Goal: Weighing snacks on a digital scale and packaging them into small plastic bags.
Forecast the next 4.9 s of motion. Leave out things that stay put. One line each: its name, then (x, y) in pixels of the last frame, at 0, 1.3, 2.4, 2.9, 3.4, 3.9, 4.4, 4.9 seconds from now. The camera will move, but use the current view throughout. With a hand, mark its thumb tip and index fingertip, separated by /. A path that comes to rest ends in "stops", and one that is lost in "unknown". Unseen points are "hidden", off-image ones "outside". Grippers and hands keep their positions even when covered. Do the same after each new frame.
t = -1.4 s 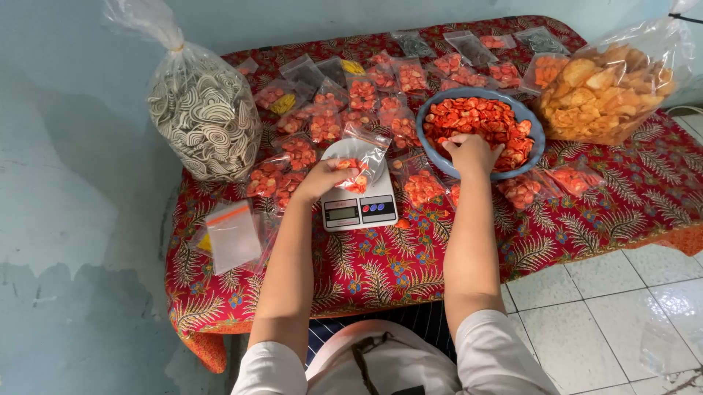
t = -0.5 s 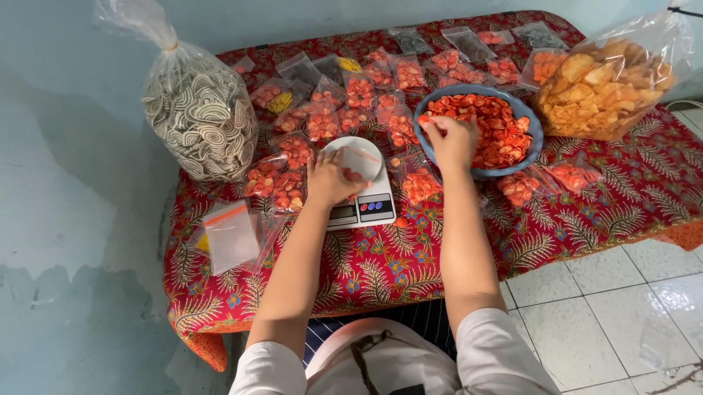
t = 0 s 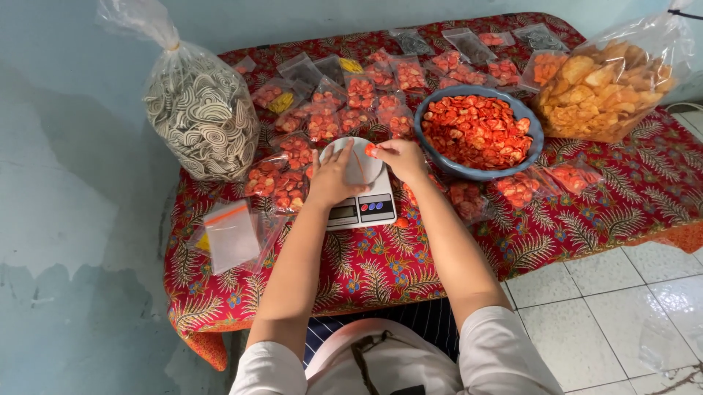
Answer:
small clear zip bag of red snacks: (342, 171) (338, 172) (340, 174) (341, 172) (343, 170) (345, 168) (348, 172) (326, 135)
pinch of red snack pieces: (370, 150) hidden (355, 168) (356, 169) (348, 168) (343, 162) hidden hidden
left hand: (367, 193)/(352, 140) (370, 200)/(363, 139) (334, 167)/(330, 160) (342, 187)/(335, 161) (345, 184)/(335, 161) (347, 185)/(336, 159) (351, 178)/(344, 172) (333, 151)/(319, 128)
right hand: (370, 151)/(376, 145) (356, 173)/(357, 168) (356, 171)/(356, 163) (364, 164)/(361, 160) (362, 153)/(363, 142) (363, 152)/(362, 146) (364, 149)/(363, 143) (440, 138)/(453, 137)

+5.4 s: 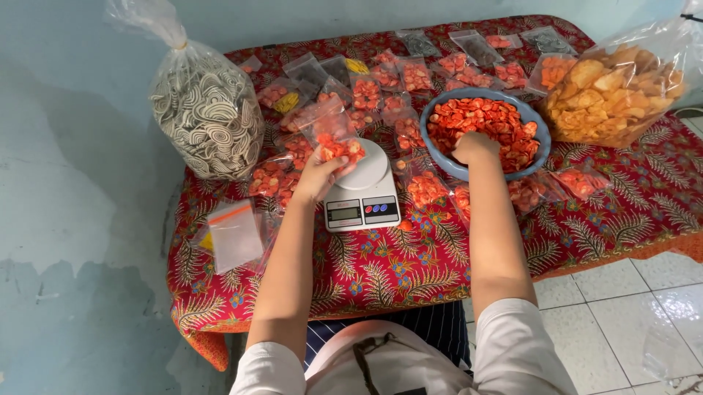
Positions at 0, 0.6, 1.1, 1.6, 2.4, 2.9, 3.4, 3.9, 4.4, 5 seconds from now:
small clear zip bag of red snacks: (335, 139) (351, 156) (356, 165) (363, 176) (364, 177) (365, 172) (366, 171) (366, 171) (365, 172) (362, 189)
pinch of red snack pieces: hidden hidden hidden (400, 139) (371, 173) hidden hidden hidden hidden hidden
pinch of red snack pieces: hidden hidden hidden hidden hidden hidden hidden hidden (461, 140) (433, 126)
left hand: (349, 157)/(342, 137) (362, 177)/(359, 159) (367, 185)/(366, 172) (367, 191)/(364, 184) (370, 190)/(369, 178) (366, 185)/(367, 172) (366, 186)/(368, 171) (366, 185)/(368, 170) (366, 186)/(368, 170) (361, 167)/(363, 154)
right hand: (459, 154)/(457, 154) (452, 153)/(452, 153) (441, 147)/(444, 145) (397, 139)/(395, 135) (373, 163)/(377, 159) (456, 161)/(461, 151) (455, 156)/(460, 154) (468, 161)/(468, 155) (457, 149)/(462, 142) (425, 129)/(432, 124)

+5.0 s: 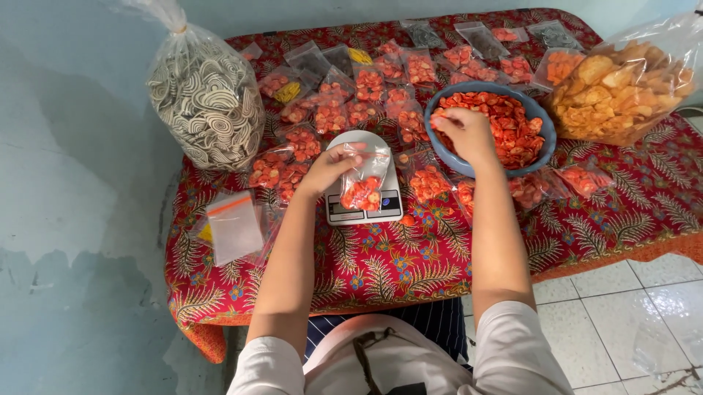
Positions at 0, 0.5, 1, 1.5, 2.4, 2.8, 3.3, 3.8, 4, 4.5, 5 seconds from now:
small clear zip bag of red snacks: (364, 182) (358, 184) (355, 180) (355, 178) (354, 179) (360, 179) (365, 180) (365, 175) (368, 172) (342, 135) (348, 140)
pinch of red snack pieces: (437, 120) (375, 134) (385, 133) (382, 138) (374, 152) (370, 158) (373, 154) (375, 169) hidden hidden hidden
left hand: (363, 160)/(366, 146) (338, 159)/(326, 123) (375, 177)/(326, 138) (384, 193)/(355, 136) (378, 175)/(344, 132) (383, 179)/(342, 123) (361, 191)/(360, 175) (359, 184)/(362, 164) (362, 189)/(364, 174) (360, 156)/(350, 135) (363, 154)/(359, 143)
right hand: (429, 122)/(437, 117) (368, 130)/(372, 137) (380, 126)/(383, 129) (375, 135)/(378, 135) (363, 163)/(362, 161) (366, 164)/(365, 154) (373, 153)/(370, 145) (370, 154)/(373, 149) (368, 144)/(370, 141) (430, 116)/(428, 109) (443, 151)/(455, 142)

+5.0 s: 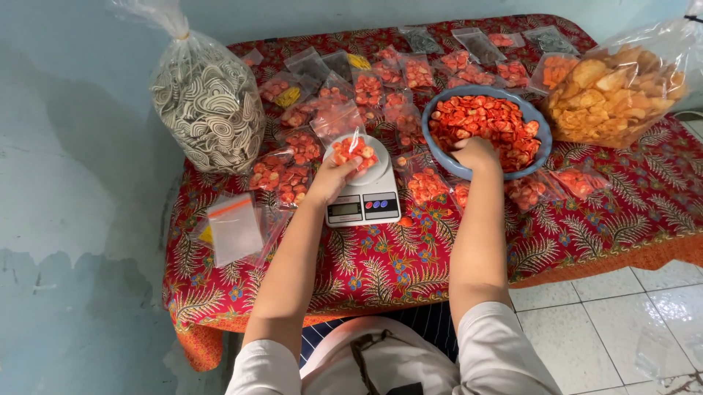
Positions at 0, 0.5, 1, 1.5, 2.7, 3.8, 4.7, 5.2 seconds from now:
small clear zip bag of red snacks: (348, 144) (354, 150) (352, 151) (353, 151) (366, 164) (370, 169) (360, 158) (371, 168)
left hand: (363, 157)/(360, 146) (366, 162)/(362, 154) (366, 161)/(362, 151) (367, 165)/(362, 152) (375, 179)/(372, 169) (376, 185)/(373, 171) (371, 172)/(368, 158) (379, 186)/(376, 173)
right hand: (443, 154)/(454, 146) (443, 149)/(451, 137) (448, 152)/(449, 139) (447, 149)/(440, 136) (442, 120)/(442, 114) (447, 140)/(449, 133) (444, 150)/(452, 144) (439, 127)/(442, 116)

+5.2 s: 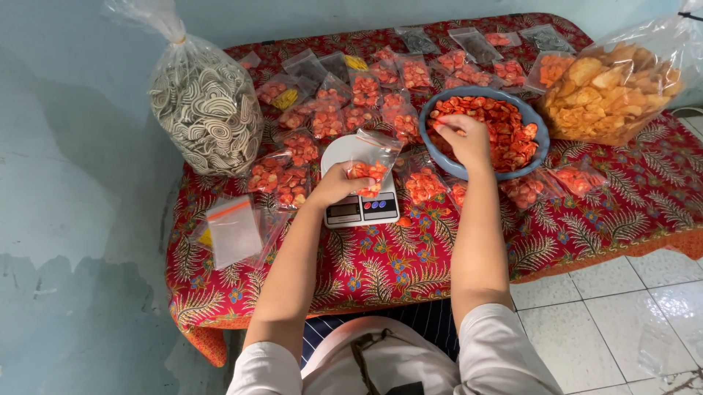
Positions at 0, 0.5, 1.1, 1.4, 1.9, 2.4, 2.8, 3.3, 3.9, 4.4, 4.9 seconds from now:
small clear zip bag of red snacks: (369, 169) (373, 177) (374, 177) (341, 144) (331, 141) (336, 144) (323, 137) (311, 134) stops
pinch of red snack pieces: (437, 125) (390, 145) (383, 165) hidden hidden hidden hidden hidden hidden hidden hidden
left hand: (376, 187)/(374, 173) (378, 193)/(376, 179) (378, 193)/(374, 180) (350, 150)/(348, 141) (347, 152)/(338, 138) (353, 150)/(347, 143) (347, 147)/(334, 137) (334, 145)/(321, 138) stops
right hand: (436, 127)/(439, 116) (388, 151)/(390, 138) (388, 151)/(383, 147) (422, 132)/(421, 126) (446, 158)/(454, 149) (451, 150)/(452, 147) (434, 131)/(438, 123) (371, 211)/(361, 150) (371, 208)/(380, 145) (372, 210)/(378, 145) (379, 144)/(394, 123)

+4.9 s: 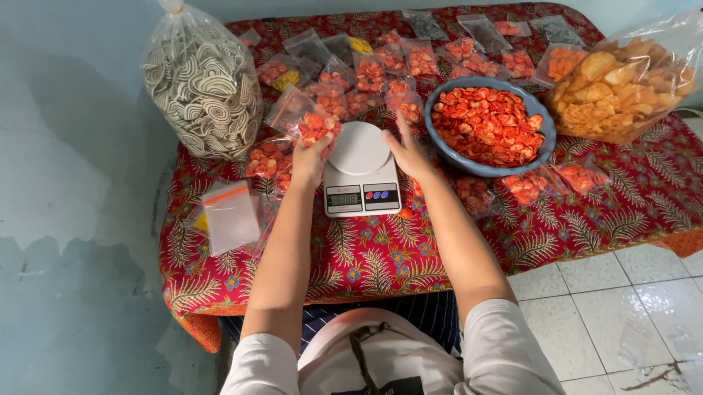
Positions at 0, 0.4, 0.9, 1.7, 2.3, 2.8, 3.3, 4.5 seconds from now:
small clear zip bag of red snacks: (309, 121) (307, 119) (291, 120) (355, 147) stops
left hand: (332, 132)/(315, 123) (328, 129)/(316, 123) (317, 124)/(303, 119) (358, 149)/(340, 117) (347, 147)/(345, 133) (341, 141)/(325, 117) (343, 147)/(345, 136) (349, 150)/(337, 122)
right hand: (382, 132)/(398, 111) (391, 119)/(393, 113) (405, 121)/(399, 113) (415, 121)/(413, 118) (412, 116)/(410, 117) (399, 120)/(408, 101) (456, 136)/(460, 127) (448, 142)/(445, 137)

